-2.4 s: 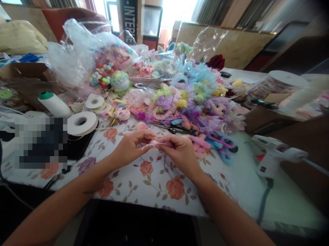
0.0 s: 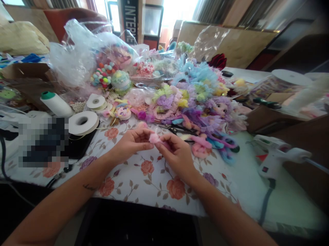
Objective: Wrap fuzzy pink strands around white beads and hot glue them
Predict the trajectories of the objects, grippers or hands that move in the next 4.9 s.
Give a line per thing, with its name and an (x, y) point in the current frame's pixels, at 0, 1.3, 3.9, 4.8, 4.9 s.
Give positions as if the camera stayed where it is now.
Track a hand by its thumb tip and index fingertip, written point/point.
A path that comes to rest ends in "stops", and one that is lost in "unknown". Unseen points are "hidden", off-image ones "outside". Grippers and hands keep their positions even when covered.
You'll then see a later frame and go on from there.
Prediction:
fuzzy pink strand with white beads: (155, 139) (155, 139) (162, 134) (156, 129) (156, 129)
white hot glue gun: (276, 152) (276, 152) (281, 152) (179, 156) (180, 156)
left hand: (155, 146)/(155, 135) (156, 144)/(157, 137) (149, 133)/(146, 130) (150, 135)/(149, 131) (151, 136)/(149, 131)
right hand: (156, 141)/(160, 145) (158, 138)/(160, 143) (240, 152)/(235, 158) (168, 163)/(167, 174) (167, 163)/(167, 174)

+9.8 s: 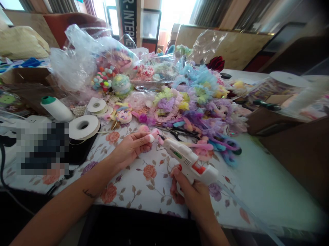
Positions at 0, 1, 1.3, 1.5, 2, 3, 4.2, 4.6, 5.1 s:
fuzzy pink strand with white beads: (156, 133) (157, 133) (156, 135) (156, 134) (157, 135) (166, 136) (158, 138) (163, 137) (155, 139)
white hot glue gun: (188, 162) (187, 162) (188, 160) (188, 161) (189, 160) (300, 159) (295, 158) stops
left hand: (152, 137)/(152, 135) (153, 137)/(153, 135) (154, 137)/(154, 136) (154, 138)/(153, 136) (153, 136)/(153, 135) (143, 131)/(143, 128) (155, 148)/(156, 143) (153, 147)/(151, 140) (148, 137)/(147, 133)
right hand: (173, 166)/(172, 176) (172, 167)/(171, 177) (173, 165)/(172, 175) (173, 166)/(172, 175) (173, 165)/(171, 174) (275, 158)/(279, 166) (161, 140)/(156, 131) (173, 141)/(167, 136) (156, 146)/(160, 141)

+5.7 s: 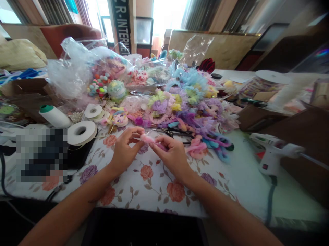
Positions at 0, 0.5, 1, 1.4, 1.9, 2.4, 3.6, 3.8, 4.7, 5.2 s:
fuzzy pink strand with white beads: (150, 141) (147, 144) (149, 144) (146, 145) (146, 145) (149, 144) (151, 146) (151, 146) (156, 147) (157, 147)
left hand: (147, 139)/(143, 132) (148, 140)/(144, 136) (146, 144)/(147, 137) (145, 137)/(145, 138) (147, 139)/(144, 137) (148, 140)/(145, 136) (148, 144)/(150, 140) (147, 145)/(151, 141) (147, 146)/(150, 146) (147, 146)/(152, 148)
right hand: (150, 143)/(154, 147) (154, 149)/(149, 150) (155, 148)/(148, 146) (151, 151)/(147, 152) (151, 150)/(147, 148) (153, 146)/(155, 153) (156, 149)/(155, 153) (156, 148)/(155, 154) (155, 144)/(157, 150) (156, 144)/(156, 148)

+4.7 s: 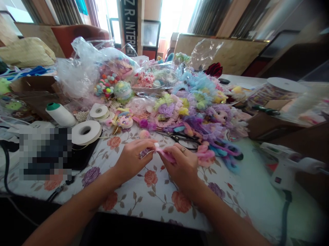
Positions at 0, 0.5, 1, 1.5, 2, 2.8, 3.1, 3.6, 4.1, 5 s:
left hand: (153, 150)/(156, 151) (153, 151)/(158, 153) (149, 148)/(158, 142) (157, 148)/(156, 143) (156, 148)/(154, 145) (153, 150)/(157, 147) (155, 150)/(158, 147) (153, 148)/(159, 145) (156, 148)/(156, 147) (153, 150)/(159, 147)
right hand: (161, 150)/(164, 155) (163, 150)/(162, 154) (164, 149)/(163, 153) (164, 152)/(161, 153) (162, 155)/(159, 153) (162, 153)/(157, 153) (162, 150)/(159, 153) (162, 151)/(160, 155) (162, 152)/(159, 156) (162, 151)/(158, 153)

